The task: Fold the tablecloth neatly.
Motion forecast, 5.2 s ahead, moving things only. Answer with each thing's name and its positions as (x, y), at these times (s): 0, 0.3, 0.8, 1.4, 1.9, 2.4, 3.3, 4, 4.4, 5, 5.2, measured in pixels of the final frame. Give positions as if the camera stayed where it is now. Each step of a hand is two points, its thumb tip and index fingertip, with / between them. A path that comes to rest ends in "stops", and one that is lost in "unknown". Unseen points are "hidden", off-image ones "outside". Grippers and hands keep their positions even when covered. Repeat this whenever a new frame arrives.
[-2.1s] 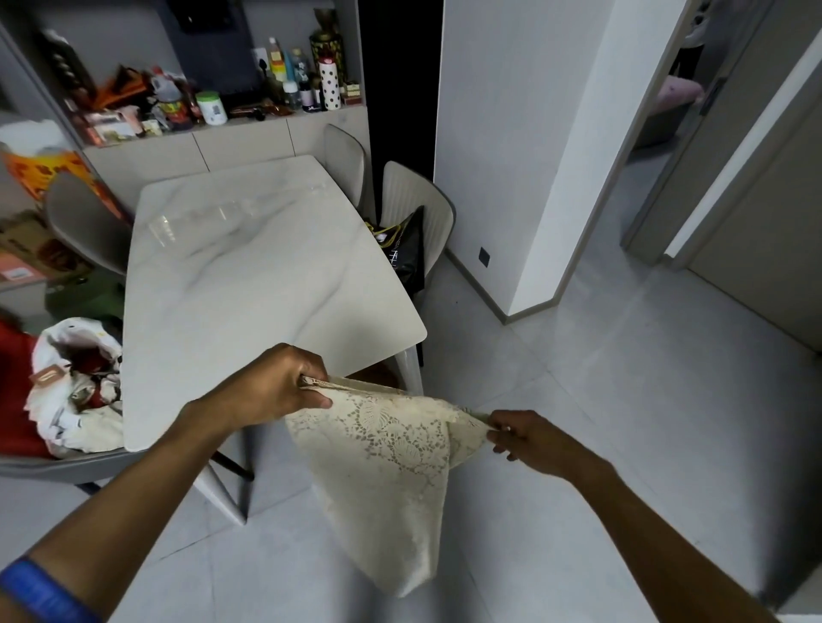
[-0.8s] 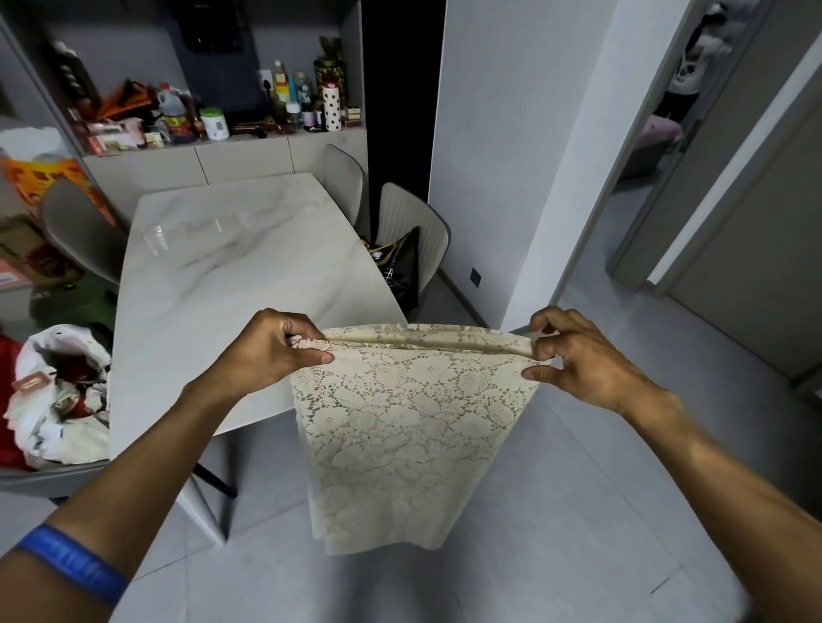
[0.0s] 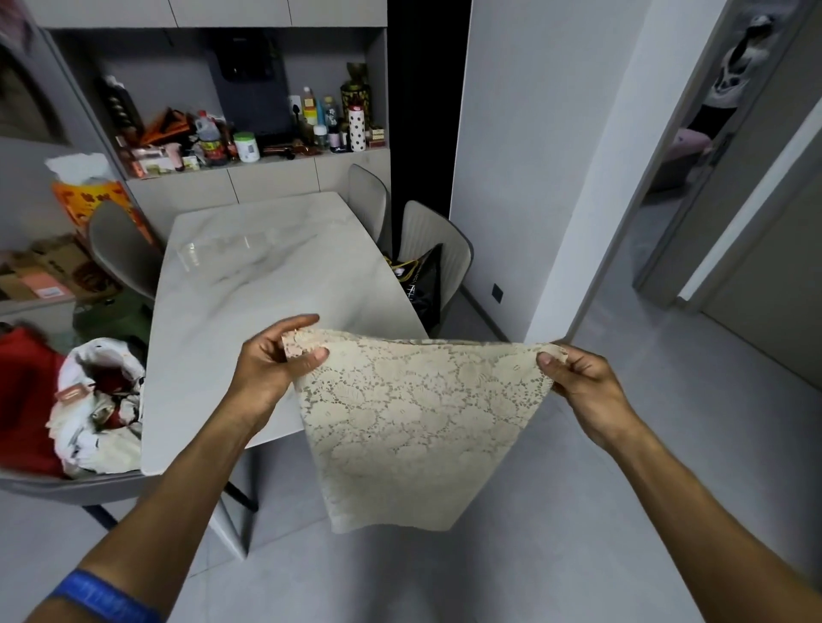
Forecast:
cream lace tablecloth: (414, 424) (419, 415) (406, 418) (365, 451) (315, 423) (268, 383) (255, 194) (255, 286) (267, 325) stops
left hand: (330, 362)/(326, 338) (325, 364)/(326, 354) (303, 363)/(308, 356) (258, 357)/(271, 377) (225, 369)/(230, 358) (169, 322)/(176, 322) (170, 132)/(168, 124) (223, 336)/(213, 339) (229, 387)/(221, 386) (212, 349)/(207, 350) (214, 327)/(209, 328)
right hand: (536, 357)/(521, 353) (531, 337)/(518, 328) (510, 348)/(495, 344) (494, 349)/(475, 366) (415, 343)/(405, 343) (358, 302)/(360, 306) (300, 115)/(304, 108) (329, 309)/(328, 309) (332, 343)/(335, 344) (315, 309)/(318, 307) (306, 302)/(312, 298)

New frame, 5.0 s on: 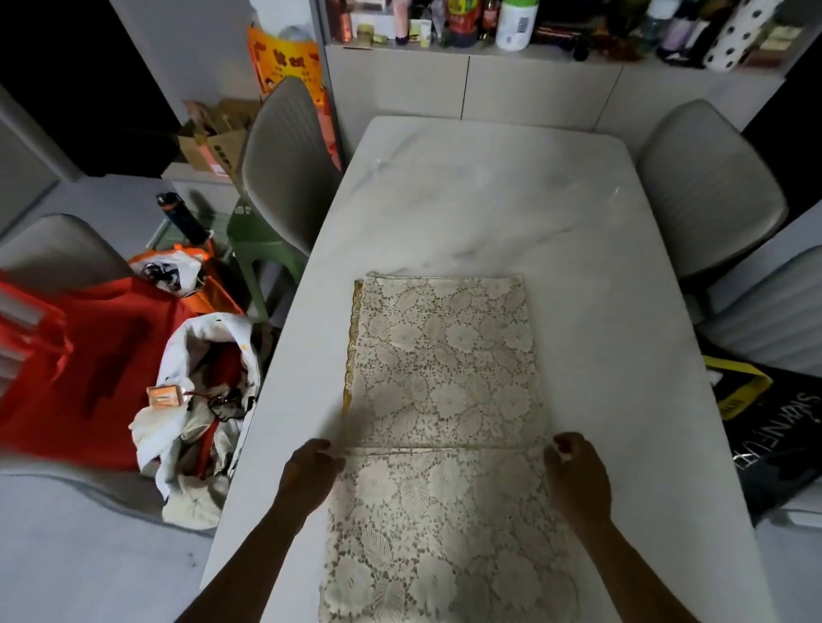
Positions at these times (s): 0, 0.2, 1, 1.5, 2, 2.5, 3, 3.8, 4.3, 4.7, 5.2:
cream lace tablecloth: (446, 450) (439, 429) (455, 410) (461, 405) (479, 384) (462, 382) (459, 385) (451, 417) (463, 450) (471, 532) (465, 515)
left hand: (344, 454)/(336, 440) (360, 396)/(353, 388) (392, 348)/(392, 348) (383, 342)/(386, 358) (377, 335)/(386, 341) (373, 347)/(377, 345) (375, 353)/(379, 344) (384, 358)/(378, 345) (399, 480)/(398, 465) outside (375, 504)/(345, 486)
right hand: (545, 445)/(549, 436) (525, 404)/(538, 393) (544, 374)/(559, 371) (559, 343)/(557, 347) (424, 341)/(425, 337) (380, 329)/(399, 328) (380, 334)/(388, 338) (474, 430)/(477, 412) (533, 495)/(532, 477) outside (555, 519)/(565, 524)

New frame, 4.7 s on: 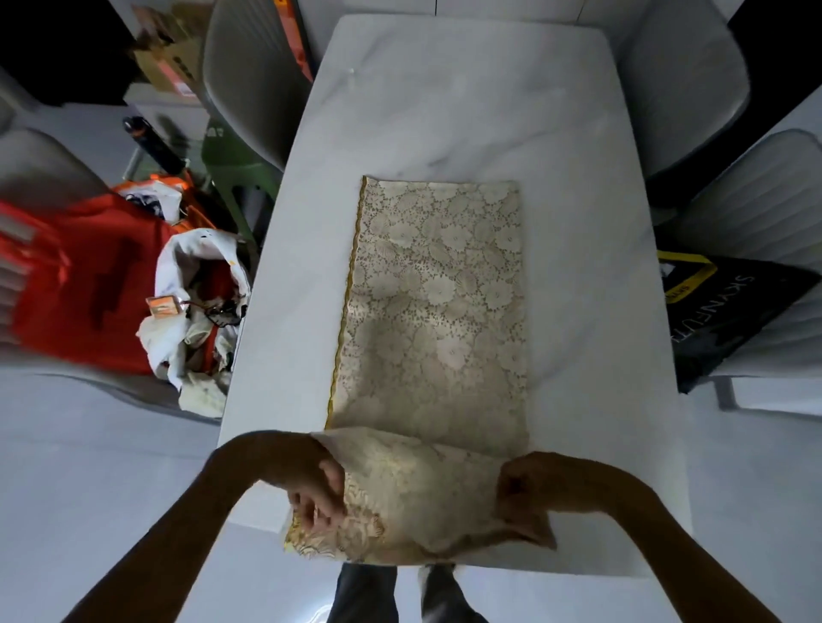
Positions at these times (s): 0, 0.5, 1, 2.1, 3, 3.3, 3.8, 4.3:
cream lace tablecloth: (430, 372) (436, 380) (434, 320) (428, 327) (428, 296) (429, 294) (432, 307) (426, 363)
left hand: (340, 519)/(334, 517) (360, 375)/(334, 363) (358, 285)/(352, 287) (321, 396)/(336, 389) (340, 379)/(332, 380) (336, 380)/(323, 392) (336, 397)/(331, 408) (311, 451)/(326, 442)
right hand: (499, 513)/(508, 510) (511, 380)/(520, 385) (516, 308)/(521, 313) (542, 406)/(527, 401) (520, 369)/(524, 372) (507, 390)/(516, 375) (525, 401)/(525, 416) (547, 450)/(537, 443)

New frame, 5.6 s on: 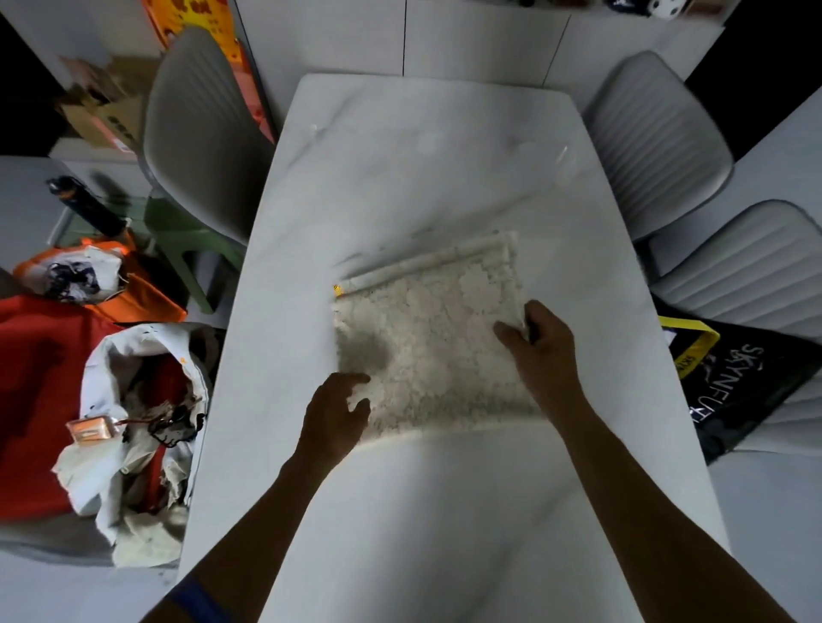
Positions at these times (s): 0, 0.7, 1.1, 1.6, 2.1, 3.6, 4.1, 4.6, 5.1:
cream lace tablecloth: (434, 344) (440, 443) (455, 439) (447, 435) (444, 437) (455, 493) (458, 447) (451, 431) (450, 430)
left hand: (365, 401)/(368, 379) (373, 505)/(380, 523) (403, 484)/(400, 463) (394, 470)/(379, 443) (387, 499)/(372, 445) (354, 559)/(389, 490) (358, 489)/(379, 491) (362, 448)/(356, 482) (387, 427)/(401, 365)
right hand: (500, 329)/(517, 339) (512, 551)/(513, 494) (566, 524)/(560, 505) (501, 449)/(502, 408) (464, 451)/(474, 407) (550, 547)/(520, 505) (550, 478)/(535, 488) (531, 417)/(540, 445) (500, 410)/(489, 368)

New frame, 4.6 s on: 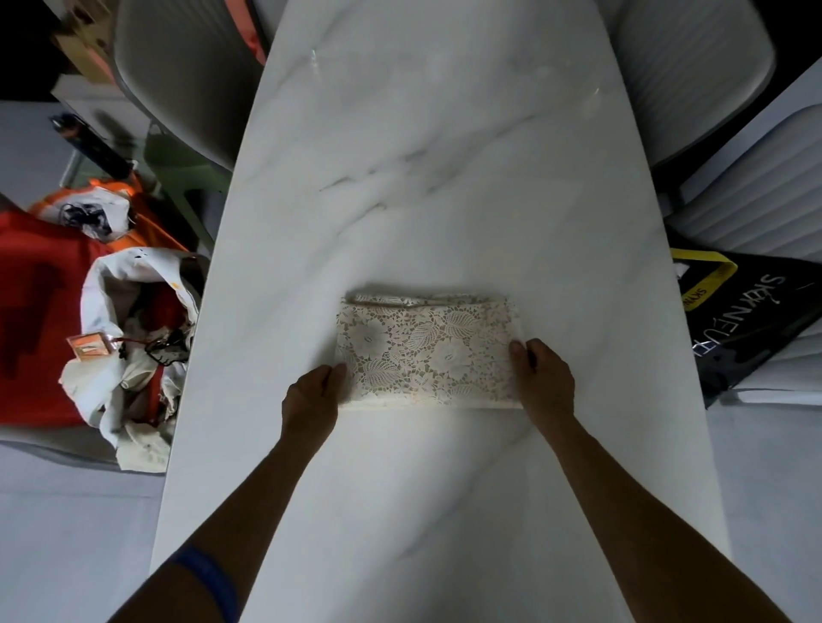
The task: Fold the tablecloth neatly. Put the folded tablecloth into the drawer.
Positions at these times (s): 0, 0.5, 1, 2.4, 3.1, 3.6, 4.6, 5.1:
cream lace tablecloth: (430, 353) (432, 352) (450, 310) (274, 536) hidden hidden hidden hidden
left hand: (340, 367)/(332, 399) (367, 351)/(384, 289) (363, 315)/(377, 296) (168, 555)/(216, 502) unknown
right hand: (516, 343)/(524, 371) (486, 338)/(478, 295) (518, 314)/(522, 300) (429, 405)/(414, 401) unknown

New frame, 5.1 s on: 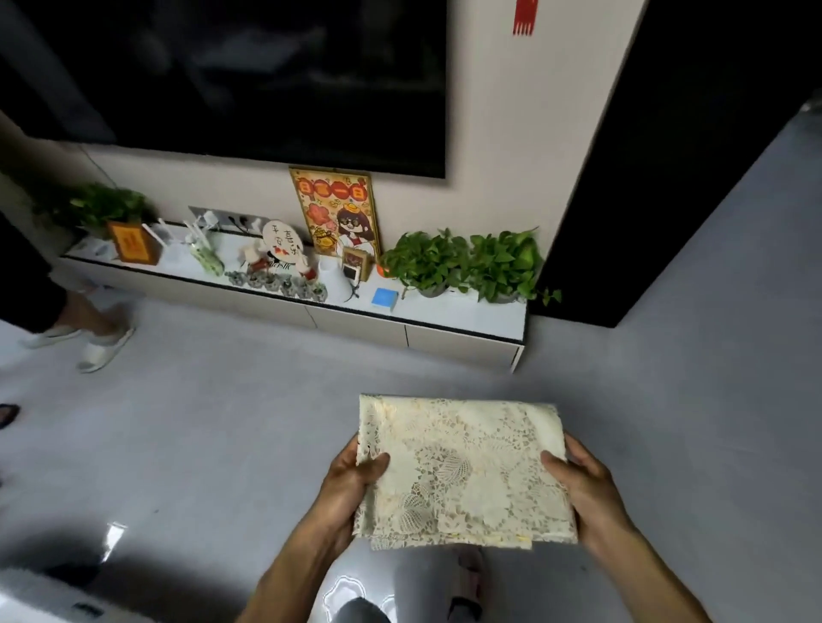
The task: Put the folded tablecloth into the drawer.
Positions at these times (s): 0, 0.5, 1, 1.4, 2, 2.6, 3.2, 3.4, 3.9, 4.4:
cream lace tablecloth: (462, 471) (432, 346) (443, 369) (428, 360) (444, 343) (439, 355) (451, 373) (450, 370) (452, 352) hidden
grey cabinet drawer: (462, 348) (462, 348) (462, 348) (462, 348) (465, 364) (444, 361) (444, 361) (444, 361) (447, 354) (452, 343)
left hand: (385, 458)/(390, 431) (401, 346)/(405, 338) (422, 363)/(427, 352) (423, 355)/(434, 347) (420, 325)/(431, 321) (426, 344)/(435, 339) (425, 364)/(429, 356) (432, 368)/(438, 361) (438, 376)/(441, 369) (424, 352)/(440, 341)
right hand: (537, 455)/(539, 424) (479, 365)/(484, 352) (473, 385)/(475, 380) (478, 358)/(480, 361) (486, 364)/(483, 362) (464, 374)/(469, 371) (481, 370)/(485, 367) (469, 366)/(472, 355) (459, 386)/(461, 372) (476, 368)/(472, 347)

